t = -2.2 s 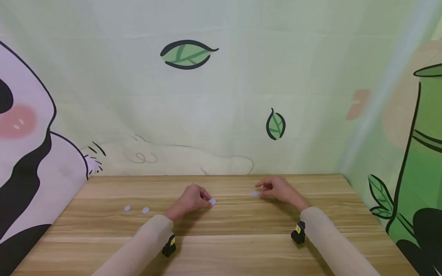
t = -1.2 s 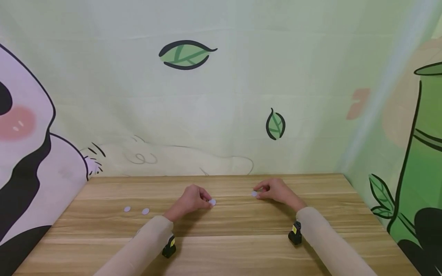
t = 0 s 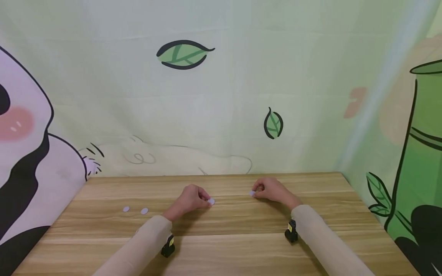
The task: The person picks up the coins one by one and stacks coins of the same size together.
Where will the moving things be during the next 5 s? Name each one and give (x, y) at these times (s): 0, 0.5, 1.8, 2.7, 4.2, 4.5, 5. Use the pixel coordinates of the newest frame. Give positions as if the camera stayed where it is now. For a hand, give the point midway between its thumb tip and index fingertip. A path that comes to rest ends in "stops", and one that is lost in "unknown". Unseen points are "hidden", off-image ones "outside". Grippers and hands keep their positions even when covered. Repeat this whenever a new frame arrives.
small silver coin: (252, 193) (252, 193) (246, 194) (235, 200) (229, 200) stops
right hand: (249, 189) (248, 189) (242, 191) (233, 196) (226, 195) stops

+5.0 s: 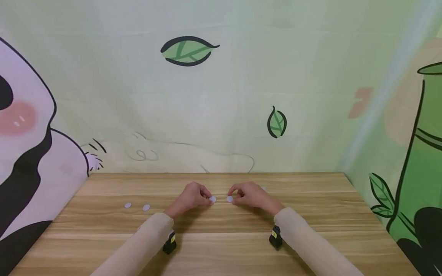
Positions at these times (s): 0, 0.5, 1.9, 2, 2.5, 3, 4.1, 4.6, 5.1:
left hand: (210, 196) (211, 196) (198, 193) (192, 194) (164, 197) (159, 203) (157, 203) (151, 203) (155, 202)

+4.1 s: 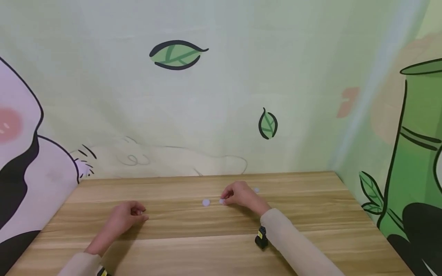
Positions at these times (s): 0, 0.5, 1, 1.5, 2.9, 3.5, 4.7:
small silver coin: (139, 213) (139, 212) (144, 212) (145, 211) (149, 206) (155, 205) (182, 206)
left hand: (150, 208) (144, 208) (148, 206) (149, 206) (153, 202) (159, 201) (183, 202)

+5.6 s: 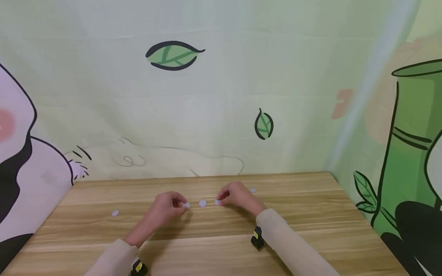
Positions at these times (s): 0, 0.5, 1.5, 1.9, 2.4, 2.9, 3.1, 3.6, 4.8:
small silver coin: (187, 205) (198, 204) (211, 202) (214, 201) stops
left hand: (187, 201) (197, 201) (209, 198) (212, 197) stops

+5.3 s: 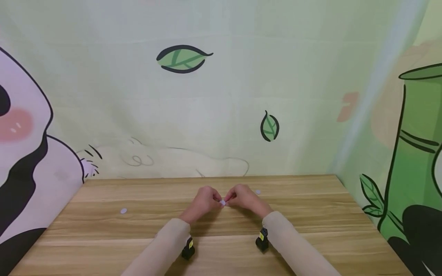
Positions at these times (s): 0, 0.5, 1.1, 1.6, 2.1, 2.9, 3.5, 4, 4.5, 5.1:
right hand: (223, 198) (223, 197) (223, 198) (223, 198) (225, 195) (255, 185) stops

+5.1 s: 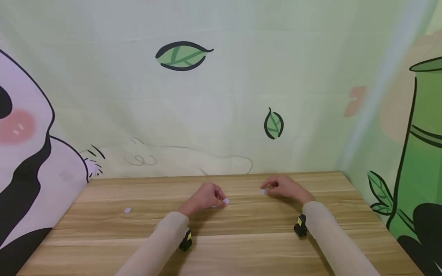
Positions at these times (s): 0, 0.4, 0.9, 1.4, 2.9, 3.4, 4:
small silver coin: (262, 191) (263, 192) (262, 193) (262, 193) (257, 191) (251, 194) (245, 196)
right hand: (258, 187) (259, 187) (256, 188) (258, 187) (251, 188) (247, 190) (240, 192)

